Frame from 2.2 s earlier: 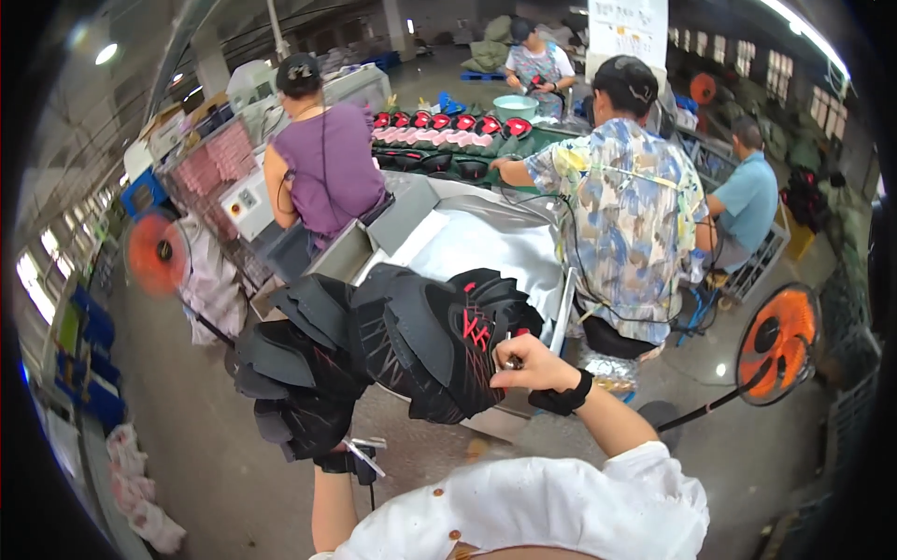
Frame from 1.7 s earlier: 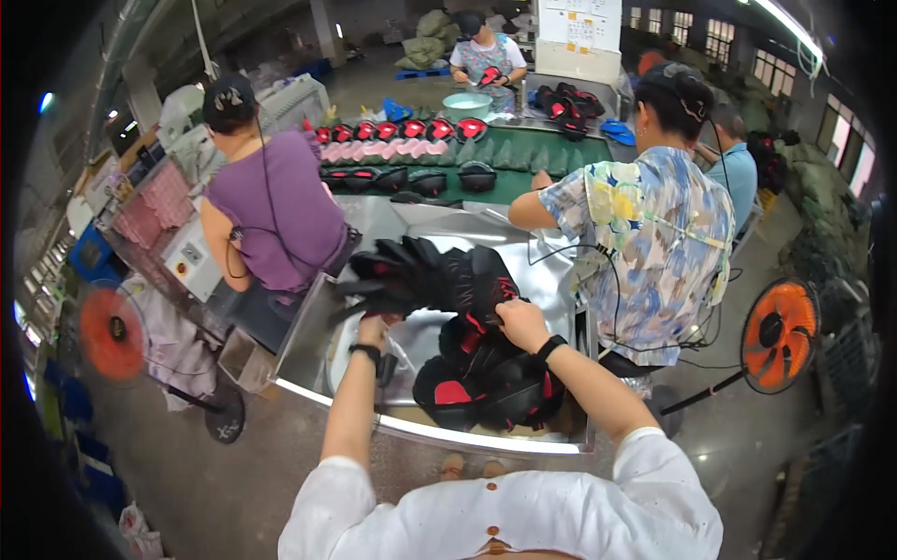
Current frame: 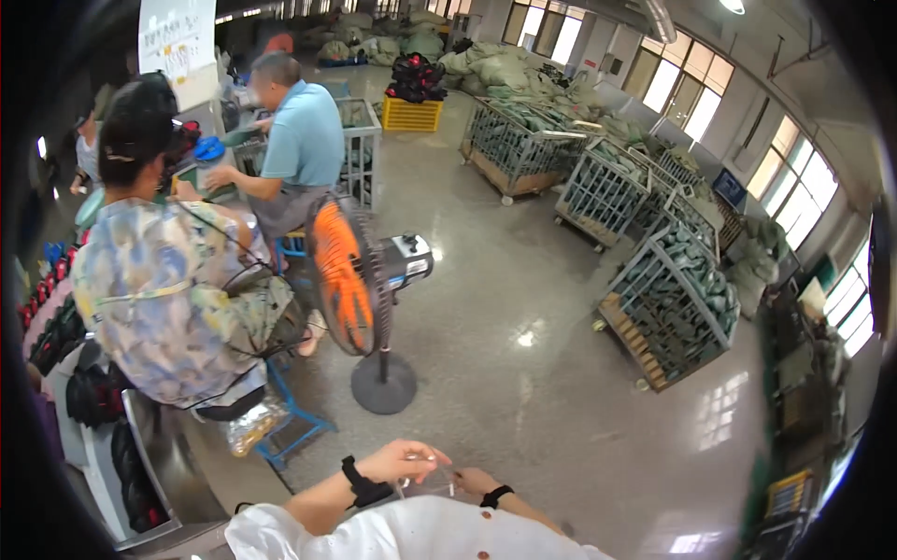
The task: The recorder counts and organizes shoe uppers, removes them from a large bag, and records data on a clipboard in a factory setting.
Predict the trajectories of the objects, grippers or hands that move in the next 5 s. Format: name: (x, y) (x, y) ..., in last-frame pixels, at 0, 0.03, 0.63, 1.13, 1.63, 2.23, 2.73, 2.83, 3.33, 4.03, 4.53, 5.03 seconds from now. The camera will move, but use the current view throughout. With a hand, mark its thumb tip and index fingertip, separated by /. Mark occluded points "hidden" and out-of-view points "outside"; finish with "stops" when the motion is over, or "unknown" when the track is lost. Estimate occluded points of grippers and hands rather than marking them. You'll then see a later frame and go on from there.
white plastic tie string: (428, 473) (445, 472) (526, 301) (467, 203) (471, 150) (434, 119) (412, 95) (409, 91) (381, 89) (356, 85) stops
small black thread snips: hidden hidden hidden (487, 209) (459, 156) (437, 118) (417, 97) (413, 94) (387, 89) (356, 85) (351, 83) (347, 81)
left hand: (438, 469)/(439, 473) (454, 454)/(454, 458) (534, 266)/(532, 275) (444, 186)/(447, 190) (450, 137)/(452, 141) (435, 117)/(432, 120) (410, 90)/(411, 94) (405, 89)/(407, 92) (383, 90)/(379, 89) (354, 84)/(354, 84) stops
right hand: (456, 479)/(458, 476) (470, 471)/(471, 468) (524, 321)/(526, 322) (481, 208)/(478, 217) (490, 159)/(490, 163) (438, 118)/(436, 119) (413, 99)/(410, 99) (409, 93)/(406, 93) (382, 87)/(382, 89) (355, 84)/(355, 87) (353, 81)/(353, 83) (356, 78)/(356, 79)

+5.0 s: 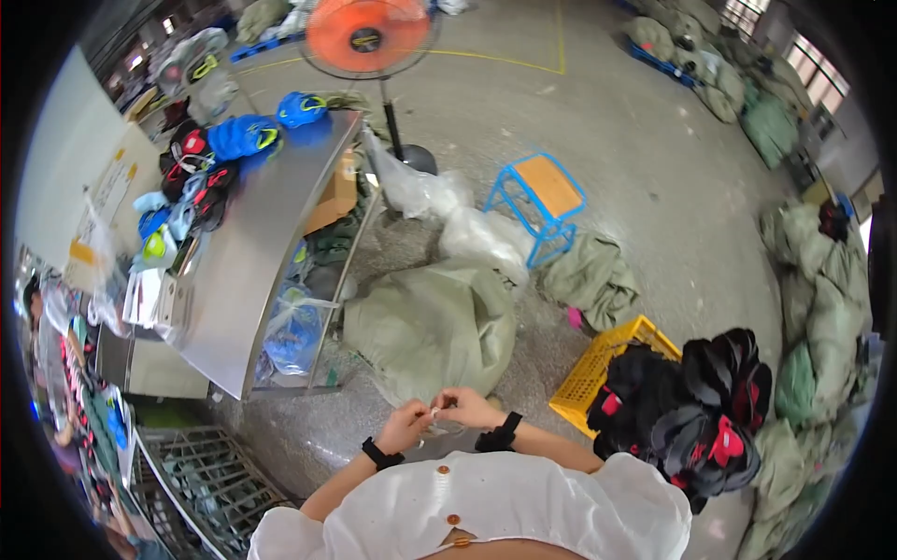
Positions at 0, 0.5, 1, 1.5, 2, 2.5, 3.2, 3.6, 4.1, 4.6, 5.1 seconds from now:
white plastic tie string: (433, 412) (382, 378) (408, 312) (460, 235) (443, 159) (403, 180) hidden hidden hidden hidden hidden
small black thread snips: (375, 425) (393, 379) (415, 309) (459, 222) hidden hidden hidden hidden hidden hidden hidden
large green woven sack: (435, 329) (435, 329) (435, 329) (435, 329) (435, 329) (435, 329) (435, 329) (435, 329) (447, 337) (434, 334) (438, 347)
left hand: (429, 416)/(427, 416) (372, 364)/(377, 363) (390, 298)/(396, 300) (420, 261)/(403, 236) (286, 288)/(264, 259) (293, 281)/(267, 251) unknown
right hand: (435, 417)/(439, 412) (384, 385)/(388, 383) (405, 317)/(400, 307) (450, 226)/(453, 228) (433, 156)/(434, 153) (398, 184)/(403, 182) (392, 186)/(391, 181) (424, 255)/(423, 247) (500, 287)/(502, 289) (439, 285)/(434, 289) (503, 294)/(502, 298)

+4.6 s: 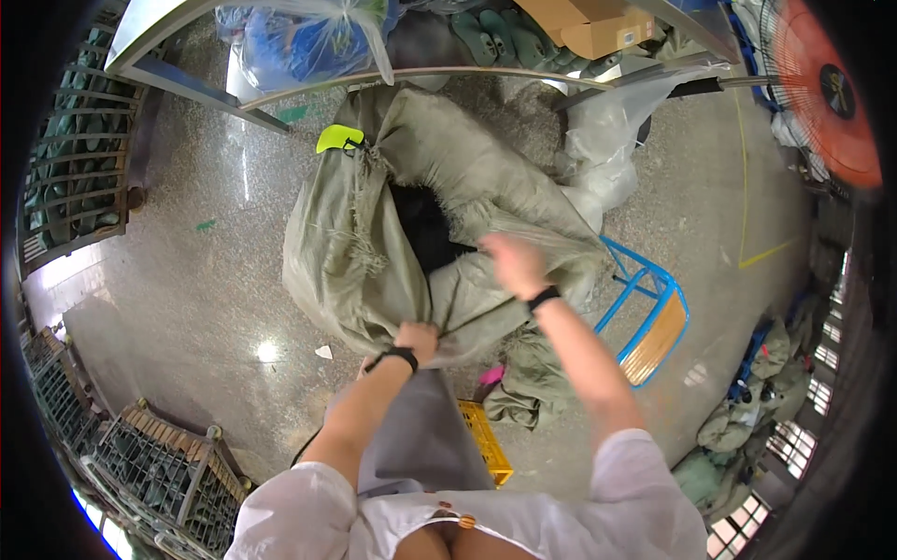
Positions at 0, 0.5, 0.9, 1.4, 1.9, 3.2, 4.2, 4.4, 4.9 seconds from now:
large green woven sack: (428, 231) (409, 242) (419, 250) (426, 252) (424, 261) hidden hidden hidden hidden
stack of black and red shoe uppers: hidden hidden hidden hidden hidden (172, 457) outside hidden hidden
left hand: (438, 343)/(433, 326) (348, 344)/(332, 324) (397, 276)/(402, 253) (366, 272)/(343, 273) (375, 308)/(370, 304) unknown
right hand: (507, 251)/(498, 242) (515, 322)/(508, 318) (496, 352)/(490, 353) (501, 352)/(497, 349) (503, 373)/(500, 369) (319, 358)/(288, 357) (237, 124)/(359, 64) outside outside

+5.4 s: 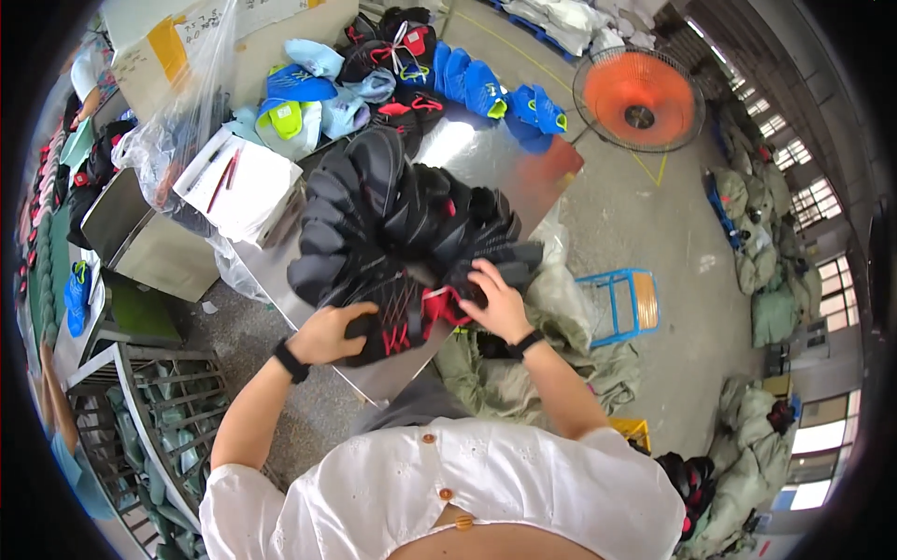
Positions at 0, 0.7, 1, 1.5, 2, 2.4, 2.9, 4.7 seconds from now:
stack of black and red shoe uppers: (455, 245) (434, 234) (413, 228) (429, 215) (430, 222) (427, 216) (434, 224) (453, 209)
strung bundle of black and red shoe uppers: (371, 245) (359, 297) (346, 296) (361, 293) (363, 298) (362, 292) (371, 313) (344, 271)
white plastic bundle string: hidden (369, 216) (369, 216) hidden hidden hidden (421, 147) (401, 247)
left hand: (364, 342)/(374, 309) (334, 219)/(335, 215) (311, 248)/(307, 240) (365, 226)/(362, 222) (367, 235)/(367, 226) (372, 236)/(367, 222) (367, 212)/(365, 203) (395, 223)/(384, 214)
right hand: (467, 302)/(472, 282) (410, 225)/(393, 202) (423, 222)/(420, 207) (444, 231)/(445, 226) (396, 208)/(404, 208) (378, 203)/(387, 212) (437, 87)/(437, 93) (482, 279)/(510, 238)

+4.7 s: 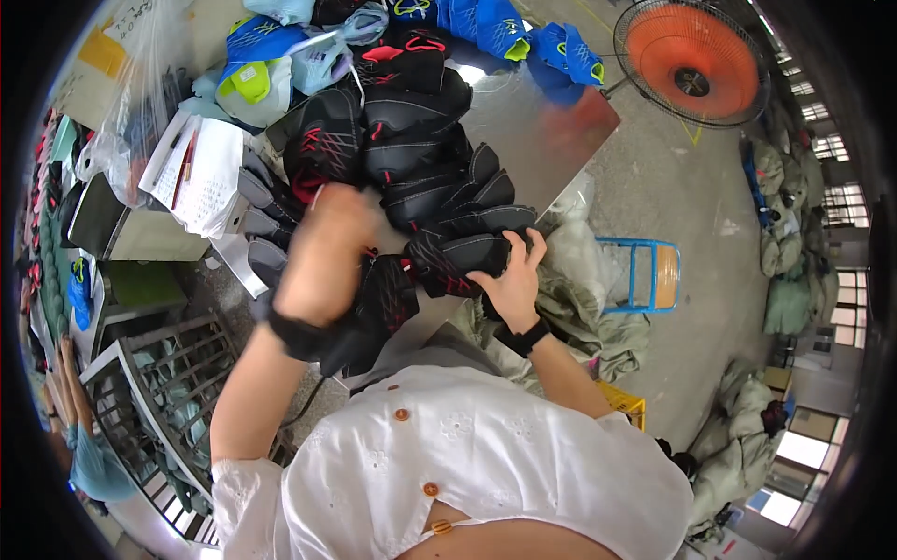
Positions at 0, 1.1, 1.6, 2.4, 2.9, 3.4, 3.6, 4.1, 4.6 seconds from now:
stack of black and red shoe uppers: (446, 189) (453, 179) (509, 123) (100, 379) (81, 266) (41, 198) (48, 168) (77, 142) (87, 138)
strung bundle of black and red shoe uppers: (315, 266) (311, 200) stops
white plastic bundle string: (370, 253) (429, 238) (429, 238) hidden hidden hidden hidden hidden hidden
left hand: (361, 226)/(352, 208) (410, 166)/(392, 117) (438, 103)/(438, 43) (113, 433)/(89, 438) (71, 307)/(51, 305) unknown
right hand: (476, 275)/(514, 231) (509, 221)/(500, 215) (548, 202)/(526, 187) (147, 382)/(137, 347) (110, 274)/(114, 231) (49, 180)/(54, 158) (60, 157)/(70, 134) (97, 119)/(99, 124) (98, 118)/(108, 115)

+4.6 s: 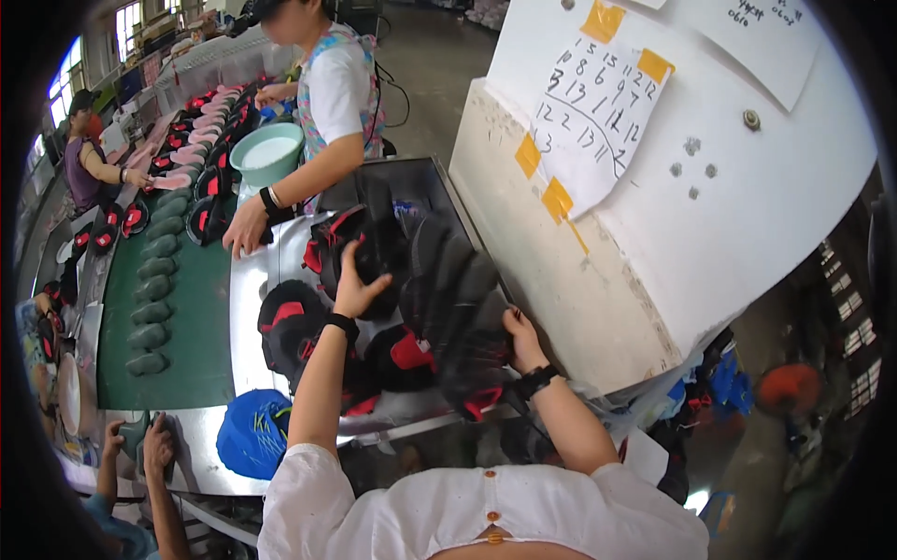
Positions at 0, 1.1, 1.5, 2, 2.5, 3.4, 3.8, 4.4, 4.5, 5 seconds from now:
small black thread snips: hidden hidden hidden (679, 516) (678, 545) outside outside hidden hidden hidden
strung bundle of black and red shoe uppers: (660, 494) (660, 494) (646, 521) (623, 504) (618, 518) (661, 556) outside hidden hidden hidden
white plastic bundle string: hidden hidden (683, 516) (670, 501) (659, 526) outside outside outside hidden hidden
left hand: (389, 282)/(363, 243) (721, 503)/(728, 505) (682, 469)/(687, 461) (671, 437)/(675, 423) (665, 415)/(659, 414) outside unknown
right hand: (506, 312)/(497, 308) (719, 528)/(723, 524) (690, 544)/(689, 541) (673, 518)/(671, 521) (674, 540)/(672, 539) outside outside unknown

